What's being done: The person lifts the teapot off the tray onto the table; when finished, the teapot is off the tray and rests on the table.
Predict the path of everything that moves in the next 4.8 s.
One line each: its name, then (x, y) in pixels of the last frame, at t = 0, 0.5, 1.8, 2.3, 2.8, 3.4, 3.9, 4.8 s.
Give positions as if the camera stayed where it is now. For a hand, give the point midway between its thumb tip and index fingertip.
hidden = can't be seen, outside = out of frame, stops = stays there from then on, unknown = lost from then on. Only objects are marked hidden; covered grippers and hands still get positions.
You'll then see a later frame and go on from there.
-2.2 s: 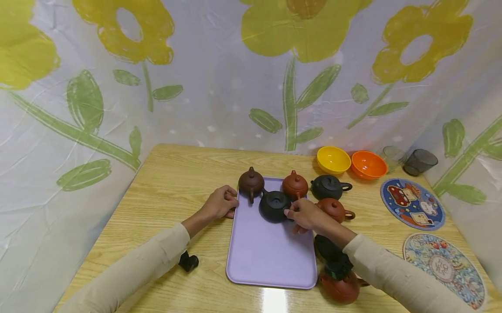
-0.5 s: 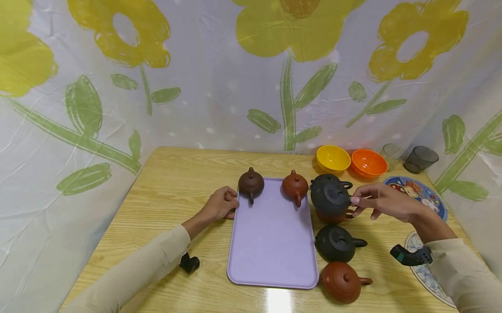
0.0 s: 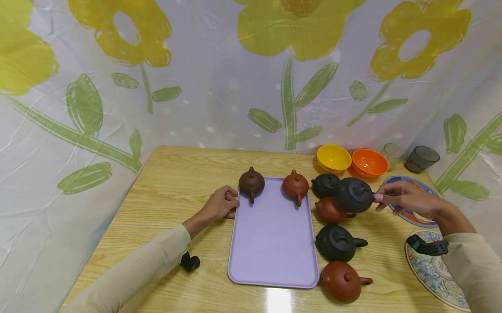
black clay teapot: (355, 196) (368, 197) (365, 202) stops
right hand: (367, 200) (381, 202) (376, 202) (371, 185) (324, 183) (271, 188) (250, 193) (246, 196)

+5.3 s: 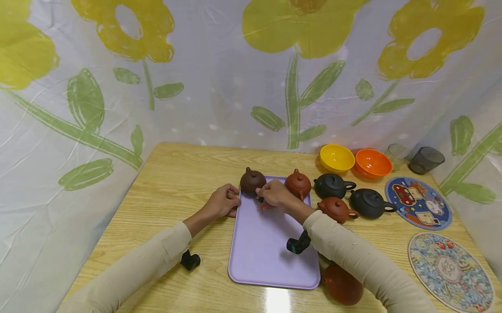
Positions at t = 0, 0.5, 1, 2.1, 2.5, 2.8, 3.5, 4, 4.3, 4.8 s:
dark brown clay teapot: (253, 183) (258, 178) (273, 176) (319, 189) (339, 204) (352, 209) (369, 221) (376, 227) stops
right hand: (250, 194) (258, 189) (275, 187) (329, 201) (353, 214) (365, 220) (383, 231) (389, 235) stops

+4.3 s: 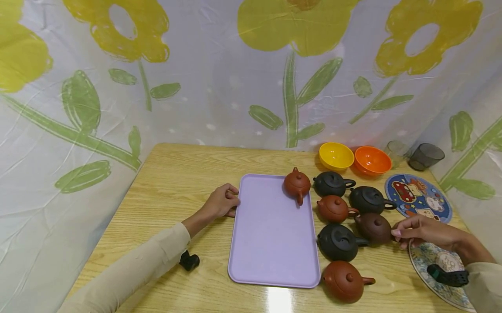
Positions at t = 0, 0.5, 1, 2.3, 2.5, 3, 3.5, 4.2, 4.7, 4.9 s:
small red clay teapot: (296, 184) (296, 184) (296, 184) (296, 184) (296, 184) (288, 184) stops
right hand: (387, 235) (389, 234) (393, 219) (303, 181) (299, 182) (290, 183) (287, 187) (285, 196) (287, 194) (288, 193)

